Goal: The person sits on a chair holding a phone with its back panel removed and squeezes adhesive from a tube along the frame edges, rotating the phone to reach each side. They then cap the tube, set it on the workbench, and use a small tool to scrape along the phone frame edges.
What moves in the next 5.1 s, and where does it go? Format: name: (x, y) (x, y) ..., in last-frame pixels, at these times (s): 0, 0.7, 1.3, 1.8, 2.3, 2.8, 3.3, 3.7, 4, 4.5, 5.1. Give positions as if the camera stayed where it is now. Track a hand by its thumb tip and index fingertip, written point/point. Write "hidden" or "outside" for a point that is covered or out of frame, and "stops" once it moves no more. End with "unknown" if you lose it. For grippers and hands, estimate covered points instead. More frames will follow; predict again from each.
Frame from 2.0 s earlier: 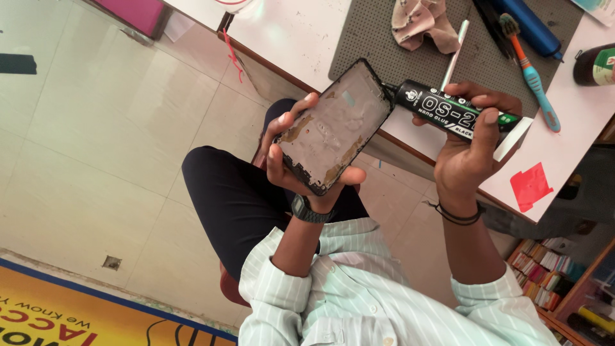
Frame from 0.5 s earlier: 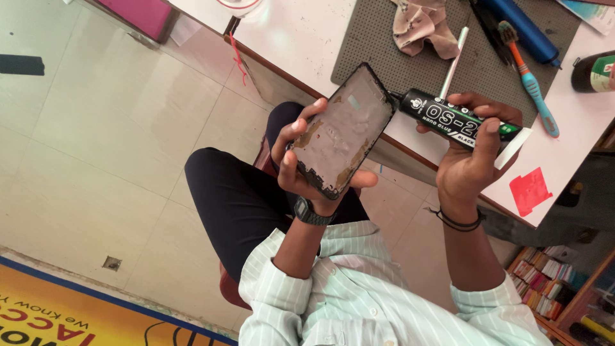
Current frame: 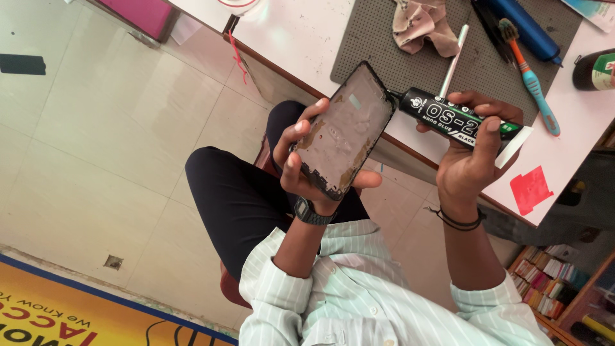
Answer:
phone frame without back panel: (345, 130) (357, 138) (359, 141) (360, 140) (360, 142) (361, 143) (361, 142) (362, 146) (362, 145) (330, 129) (347, 55)
black OS-2 glue tube: (459, 121) (464, 132) (466, 137) (467, 137) (467, 141) (467, 143) (466, 140) (467, 147) (466, 146) (507, 147) (511, 146)
left hand: (381, 187)/(294, 161) (395, 191)/(318, 179) (399, 196)/(325, 185) (400, 194)/(326, 184) (401, 195)/(329, 190) (402, 196)/(330, 195) (402, 196)/(330, 195) (402, 199)/(331, 199) (402, 199)/(330, 199) (357, 183)/(270, 152) (313, 42)/(293, 16)
right hand: (495, 122)/(483, 114) (498, 131)/(487, 124) (499, 139)/(489, 129) (499, 139)/(490, 129) (498, 143)/(490, 132) (498, 146)/(490, 135) (497, 142)/(489, 132) (498, 148)/(491, 139) (497, 148)/(489, 137) (559, 156)/(533, 147) (563, 156)/(532, 150)

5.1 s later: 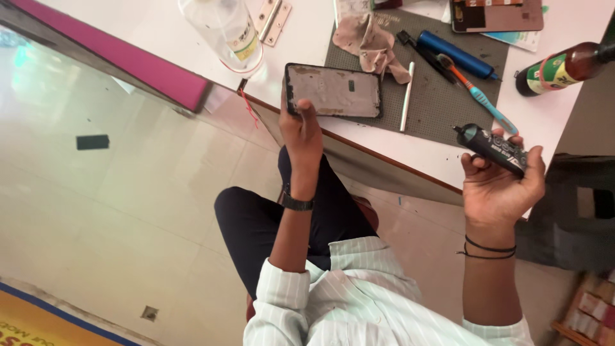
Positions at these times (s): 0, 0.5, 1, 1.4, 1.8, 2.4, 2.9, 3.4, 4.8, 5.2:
phone frame without back panel: (333, 92) (335, 78) (342, 77) (348, 76) (348, 83) stops
black OS-2 glue tube: (494, 149) (470, 154) (467, 156) (467, 157) (462, 159) (367, 201) (336, 208) (304, 230) (297, 251) (275, 241)
small black glue cap: (404, 37) (404, 37) (404, 37) (404, 37) (404, 37) (404, 37) (404, 37) (403, 21) (308, 213) (291, 189)
left hand: (304, 85)/(291, 72) (288, 45)/(311, 54) (283, 37)/(289, 35) (291, 23)/(316, 45) (289, 28)/(291, 24) (378, 215)/(371, 178) (345, 222)/(334, 189) (307, 246)/(313, 206) (299, 269)/(302, 216) (284, 248)/(273, 223)
right hand: (542, 150)/(513, 149) (512, 155)/(490, 153) (505, 155)/(485, 150) (504, 156)/(484, 151) (501, 158)/(481, 153) (392, 185)/(364, 187) (428, 76)/(427, 72) (396, 27)/(386, 13) (307, 222)/(295, 204) (299, 183)/(277, 179)

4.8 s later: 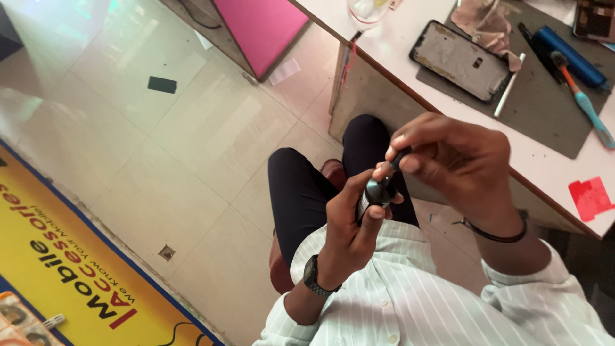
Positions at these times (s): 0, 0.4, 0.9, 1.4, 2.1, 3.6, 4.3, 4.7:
black OS-2 glue tube: (375, 195) (347, 188) (363, 207) (372, 184) (414, 174) (387, 181) (418, 189) (428, 190)
small black glue cap: (401, 158) (371, 145) (388, 137) (404, 126) (432, 130) (407, 161) (424, 177) (444, 186)
left hand: (378, 208)/(383, 168) (360, 191)/(350, 169) (355, 175)/(379, 173) (382, 183)/(382, 175) (426, 182)/(417, 144) (404, 187)/(397, 153) (422, 194)/(423, 167) (433, 197)/(439, 170)
right hand: (405, 161)/(398, 140) (384, 139)/(367, 127) (397, 128)/(377, 123) (403, 128)/(397, 121) (458, 119)/(432, 110) (418, 156)/(412, 138) (418, 163)/(427, 172) (452, 181)/(450, 189)

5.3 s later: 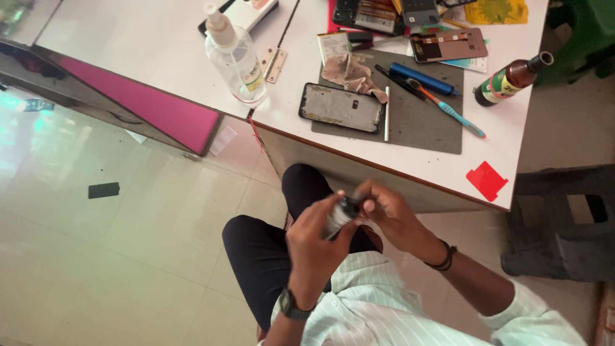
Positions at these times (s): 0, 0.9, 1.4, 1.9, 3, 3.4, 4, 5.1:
phone frame without back panel: (341, 108) (341, 108) (341, 108) (335, 111) (336, 106) (336, 107) (329, 95) (302, 211)
black OS-2 glue tube: (339, 216) (368, 39) (372, 49) stops
small black glue cap: (357, 202) (344, 30) (338, 39) stops
left hand: (345, 212)/(333, 189) (266, 254)/(266, 240) (259, 248)/(261, 236) (255, 258)/(256, 245) (297, 108)/(285, 96) (287, 74)/(294, 82) (287, 97)/(293, 82) (249, 214)/(268, 201)
right hand: (362, 205)/(358, 206) (348, 50)/(350, 12) (301, 137)/(295, 78) (298, 133)/(289, 73) (287, 130)/(275, 65) (288, 137)/(274, 67) (298, 127)/(283, 57) (275, 192)/(260, 170)

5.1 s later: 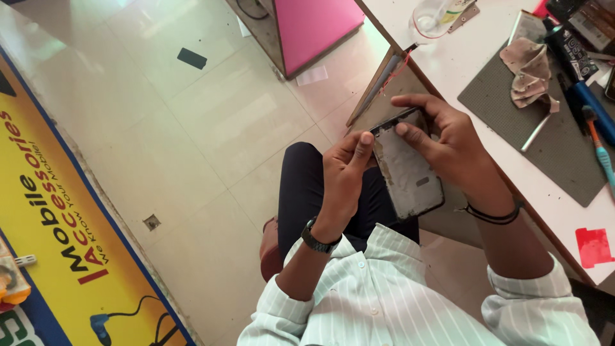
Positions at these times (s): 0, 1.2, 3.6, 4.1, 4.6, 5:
phone frame without back panel: (407, 164) (385, 177) (303, 155) (324, 149) (324, 139) (311, 139)
black tweezers: (577, 113) hidden hidden hidden (371, 175) (358, 180)
left hand: (364, 137)/(382, 136) (337, 143)/(379, 139) (249, 126)/(299, 99) (267, 113)/(324, 89) (257, 109)/(316, 73) (239, 113)/(300, 71)
right hand: (401, 131)/(396, 104) (384, 125)/(397, 106) unknown

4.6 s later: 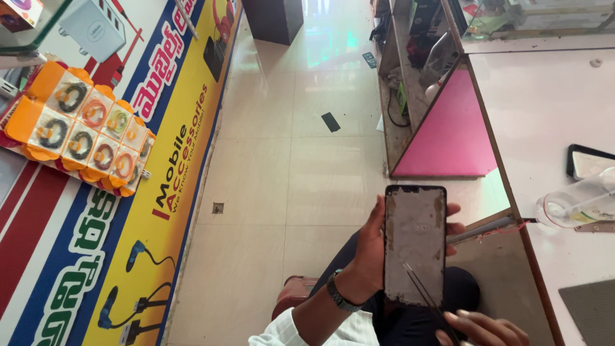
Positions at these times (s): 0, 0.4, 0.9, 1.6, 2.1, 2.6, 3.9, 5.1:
phone frame without back panel: (415, 246) (405, 239) (392, 226) (390, 228) (397, 237) (387, 250) (407, 273) (428, 300)
black tweezers: (432, 306) (427, 295) (412, 281) (391, 279) (406, 277) outside outside outside
crumpled pinkish cloth: outside outside outside outside outside outside outside (481, 266)
left hand: (377, 192)/(439, 197) (366, 187)/(428, 189) (345, 186)/(403, 180) (343, 192)/(401, 188) (351, 202)/(411, 199) (355, 209)/(401, 206) (386, 223)/(432, 232) (408, 240)/(466, 265)
right hand: (440, 324)/(449, 317) (438, 315)/(453, 307) (434, 303)/(433, 289) (403, 302)/(406, 286) (411, 286)/(418, 275) outside outside outside

